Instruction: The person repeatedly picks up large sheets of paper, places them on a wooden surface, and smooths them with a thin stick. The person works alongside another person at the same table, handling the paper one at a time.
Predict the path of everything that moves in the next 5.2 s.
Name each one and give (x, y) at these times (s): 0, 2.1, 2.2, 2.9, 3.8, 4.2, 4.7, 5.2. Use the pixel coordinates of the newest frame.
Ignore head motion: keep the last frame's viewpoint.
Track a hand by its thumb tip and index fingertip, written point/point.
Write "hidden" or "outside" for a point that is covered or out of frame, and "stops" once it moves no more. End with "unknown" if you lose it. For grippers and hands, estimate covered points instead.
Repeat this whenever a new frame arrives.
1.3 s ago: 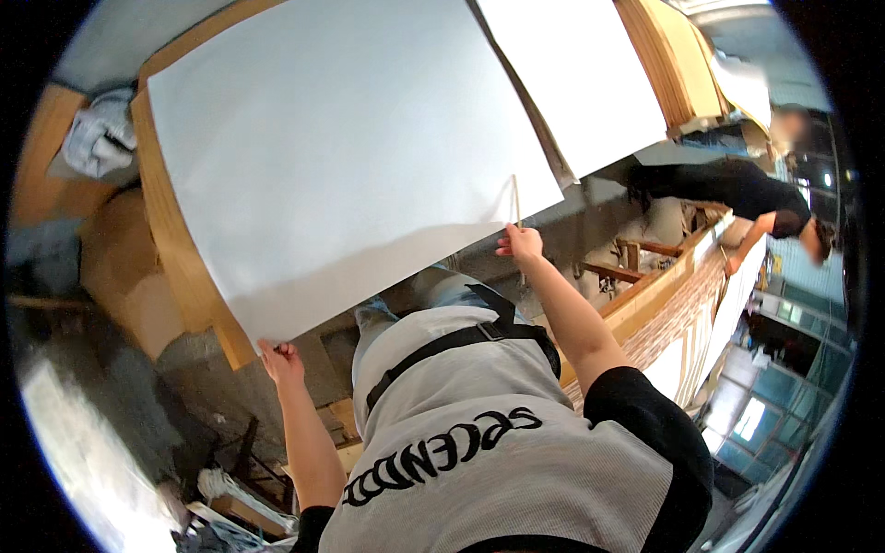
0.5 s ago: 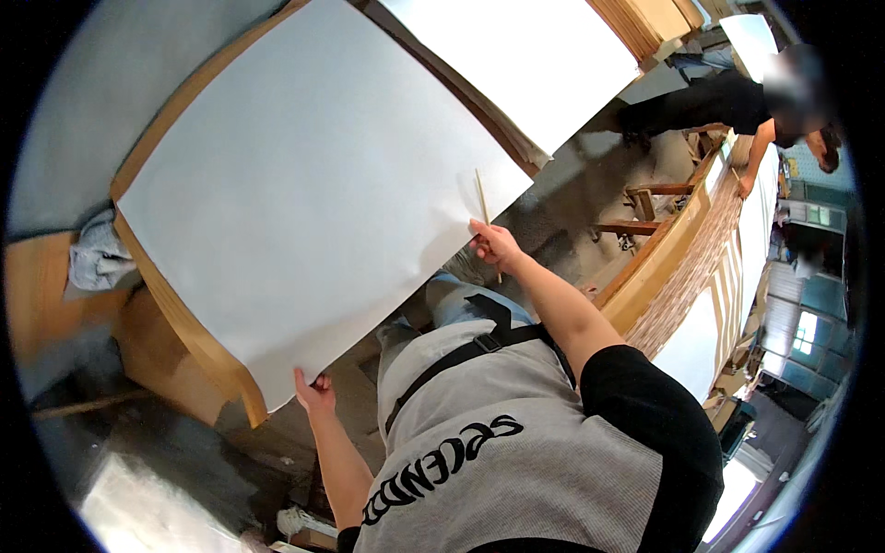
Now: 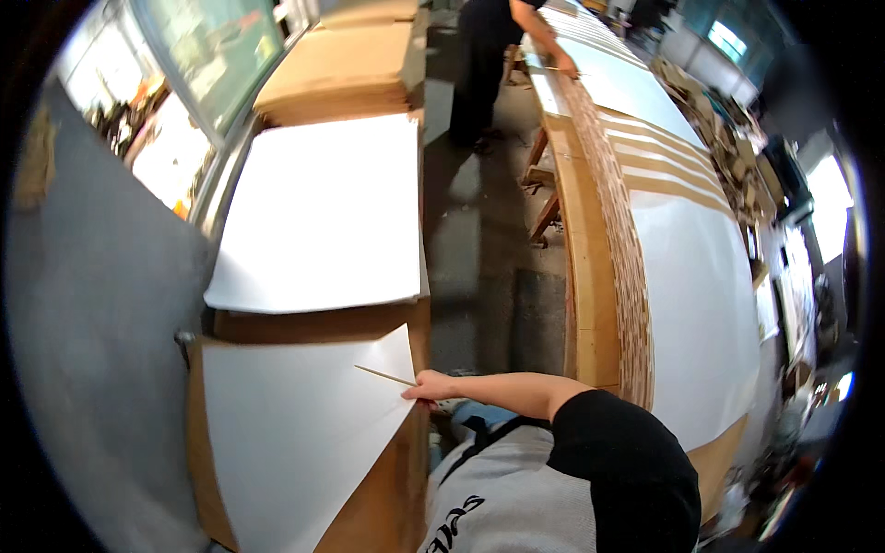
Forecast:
thin wooden stick: (394, 379) (639, 504) (636, 505) (611, 490) (622, 497) (619, 501) (618, 498) (612, 492)
large white paper sheet: (297, 429) (740, 321) (738, 320) (725, 316) (712, 292) (710, 297) (710, 296) (726, 306)
bunch of brown paper sheets: (202, 449) (720, 231) (718, 233) (698, 237) (693, 232) (691, 237) (687, 233) (697, 234)
left hand: outside/(266, 551) (666, 275)/(662, 283) (663, 279)/(658, 287) (645, 284)/(644, 290) (636, 235)/(631, 241) (634, 237)/(629, 244) stops
right hand: (403, 395)/(422, 405) (653, 490)/(647, 490) (648, 491)/(643, 491) (630, 488)/(622, 483) (638, 488)/(628, 484) (635, 492)/(625, 488) (634, 490)/(625, 486) (629, 488)/(620, 486)

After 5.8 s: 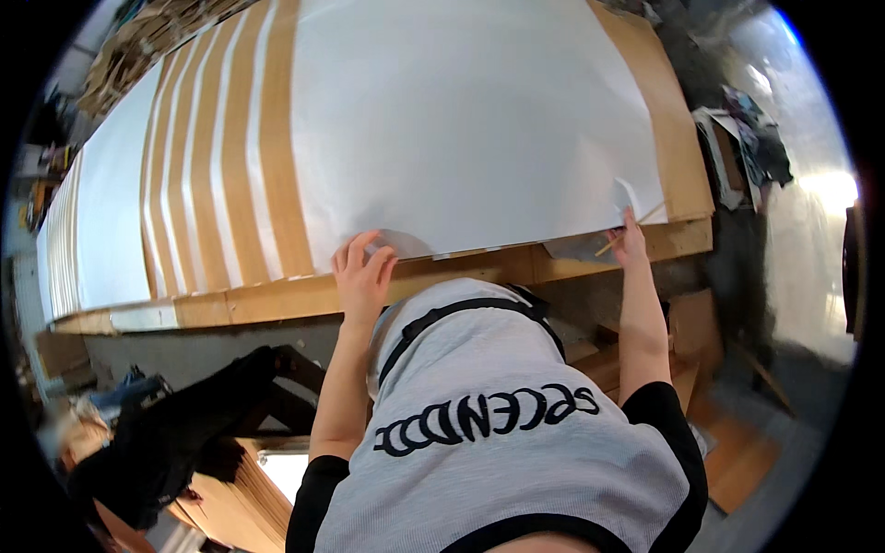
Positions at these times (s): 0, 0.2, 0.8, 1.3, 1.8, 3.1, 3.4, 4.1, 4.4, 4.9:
thin wooden stick: (629, 229) (629, 226) (626, 223) (608, 187) (587, 148) (316, 377) (356, 426) (569, 415) (619, 419) (656, 395)
large white paper sheet: (463, 118) (514, 121) (570, 124) (527, 48) (493, 113) (245, 359) (245, 359) hidden hidden hidden
left hand: (388, 261)/(380, 254) (400, 260)/(396, 252) (395, 259)/(391, 253) (395, 258)/(391, 248) (400, 257)/(397, 253) (471, 424)/(470, 422) (501, 404)/(499, 402) (607, 334)/(603, 331) (627, 326)/(622, 326) (667, 349)/(658, 349)
right hand: (627, 206)/(620, 206) (627, 205)/(618, 209) (620, 206)/(611, 213) (644, 220)/(641, 214) (612, 166)/(606, 167) (321, 361)/(321, 355) (353, 409)/(353, 402) (553, 418)/(547, 419) (608, 429)/(601, 430) (645, 409)/(647, 406)

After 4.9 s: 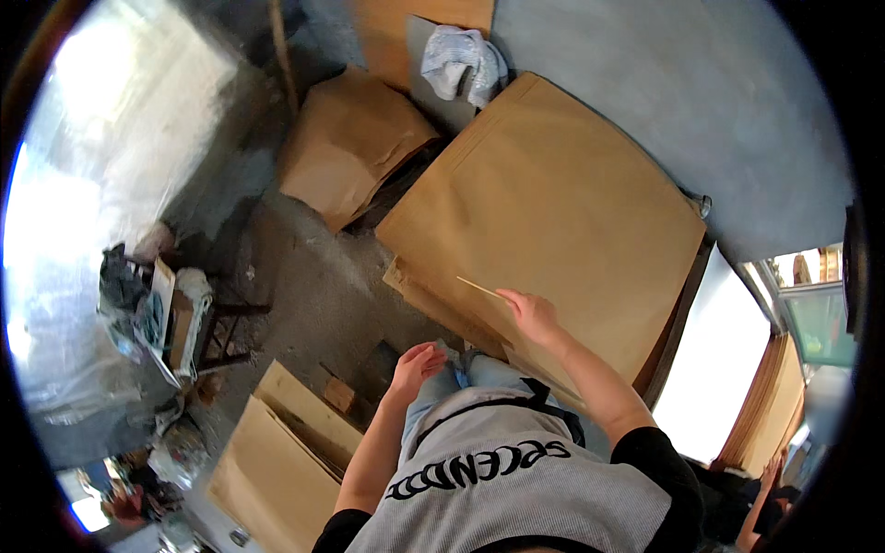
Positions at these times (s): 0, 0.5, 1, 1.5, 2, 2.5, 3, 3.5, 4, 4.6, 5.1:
thin wooden stick: (484, 290) (496, 176) (513, 171) (505, 158) (499, 159) (482, 151) (476, 154) (469, 165) (466, 166) (466, 180) (464, 183)
bunch of brown paper sheets: (553, 228) (553, 228) (568, 221) (572, 223) (569, 225) (571, 228) (576, 232) (568, 236) (565, 244) (564, 248) (563, 253)
left hand: (429, 348)/(436, 345) (398, 277)/(404, 280) (340, 248)/(344, 252) (337, 262)/(339, 268) (384, 232)/(391, 246) (406, 215)/(417, 232) (401, 227)/(410, 241) (399, 216)/(399, 223) (392, 219)/(392, 221) (387, 223)/(389, 227) (428, 230)/(432, 233)
right hand: (515, 301)/(507, 293) (516, 194)/(506, 184) (530, 182)/(521, 177) (522, 173)/(509, 161) (522, 174)/(512, 169) (507, 173)/(498, 164) (497, 175)/(491, 171) (490, 188)/(488, 191) (486, 190)/(479, 188) (485, 202)/(482, 203) (483, 207)/(481, 210)

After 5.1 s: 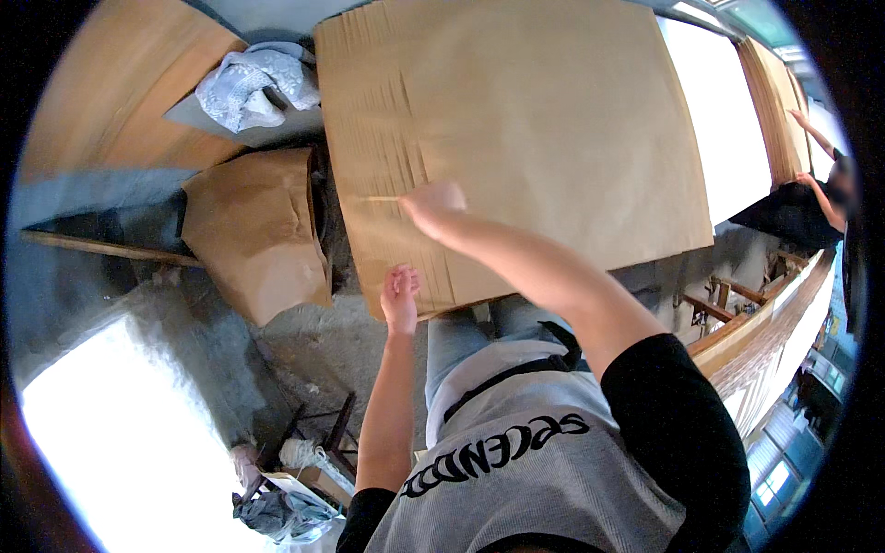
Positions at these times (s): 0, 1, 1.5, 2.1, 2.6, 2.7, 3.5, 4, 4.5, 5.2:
thin wooden stick: (382, 199) (509, 217) (504, 211) (449, 211) (580, 202) (595, 238) (662, 250) (634, 230) (642, 225) (634, 242)
bunch of brown paper sheets: (519, 145) (525, 130) (521, 124) (518, 149) (536, 167) (542, 169) (554, 133) (530, 131) (532, 151) (557, 144)
left hand: (403, 273)/(407, 268) (451, 241)/(444, 247) (452, 238)/(447, 245) (412, 228)/(408, 224) (449, 295)/(453, 275) (477, 311)/(480, 288) (519, 260)/(523, 266) (485, 280)/(490, 281) (486, 257)/(490, 262) (469, 273)/(475, 280)
right hand: (421, 201)/(420, 202) (547, 236)/(535, 225) (542, 233)/(533, 222) (495, 232)/(480, 217) (585, 243)/(582, 242) (596, 272)/(591, 270) (652, 244)/(652, 254) (627, 242)/(626, 247) (635, 225)/(633, 232) (629, 264)/(625, 272)

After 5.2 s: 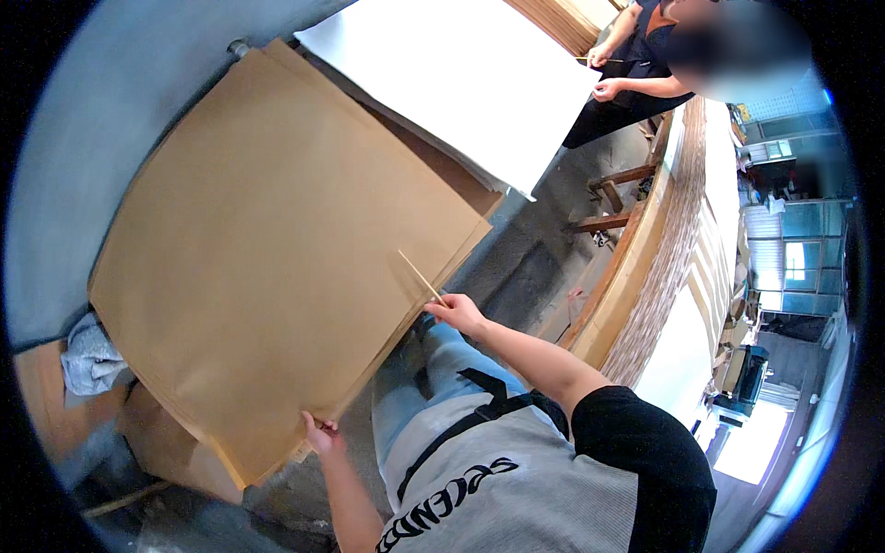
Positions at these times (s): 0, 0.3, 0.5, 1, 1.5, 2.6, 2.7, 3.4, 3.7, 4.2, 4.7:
thin wooden stick: (423, 279) (503, 216) (533, 194) (552, 185) (260, 399) (401, 144) (397, 147) (489, 244) (500, 254) (484, 257) (467, 260)
bunch of brown paper sheets: (283, 256) (286, 250) (285, 246) (263, 262) (195, 345) (400, 302) (398, 302) (256, 433) (254, 427) (222, 426) (211, 434)
large white paper sheet: hidden hidden (438, 123) (451, 64) (306, 240) (246, 266) (247, 267) (295, 278) (303, 277) stops
left hand: (302, 413)/(313, 412) (298, 408)/(310, 409) (301, 408)/(312, 409) (323, 398)/(331, 399) (353, 395)/(362, 389) (344, 408)/(352, 405) (344, 407)/(352, 404) (328, 443)/(340, 435) (319, 446)/(331, 438) (319, 449)/(330, 441) (313, 465)/(326, 460)
right hand: (430, 306)/(435, 314) (499, 246)/(501, 249) (524, 205)/(529, 200) (547, 137)/(545, 145) (292, 417)/(296, 411) (382, 162)/(387, 170) (378, 161)/(384, 169) (471, 211)/(463, 217) (485, 221)/(477, 226) (502, 220)/(500, 227) (463, 273)/(467, 286)

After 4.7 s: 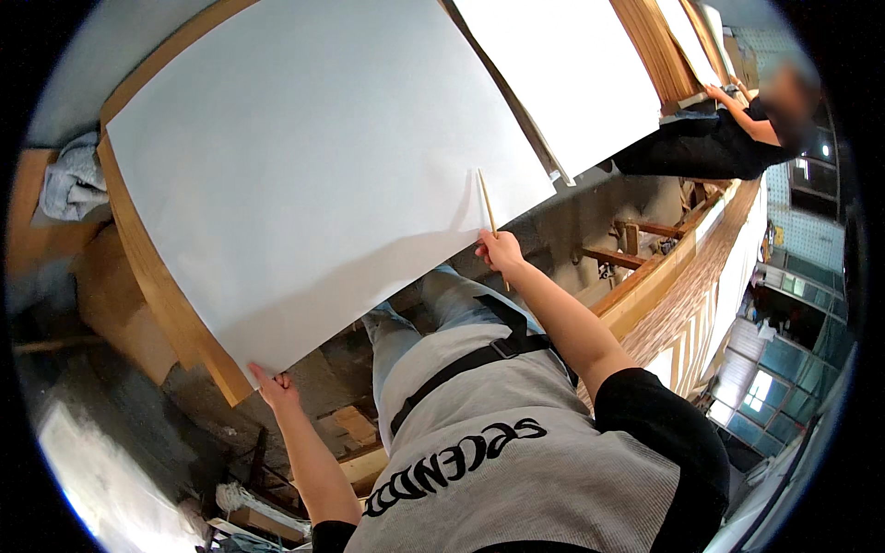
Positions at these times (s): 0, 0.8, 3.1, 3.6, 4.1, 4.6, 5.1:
thin wooden stick: (491, 221) (498, 220) hidden (490, 543) (454, 471) hidden hidden
bunch of brown paper sheets: (159, 290) (154, 274) (772, 451) (684, 449) (644, 403) (635, 397) (636, 397)
large white paper sheet: (325, 166) (329, 147) hidden (616, 523) (574, 459) (579, 449) (586, 446)

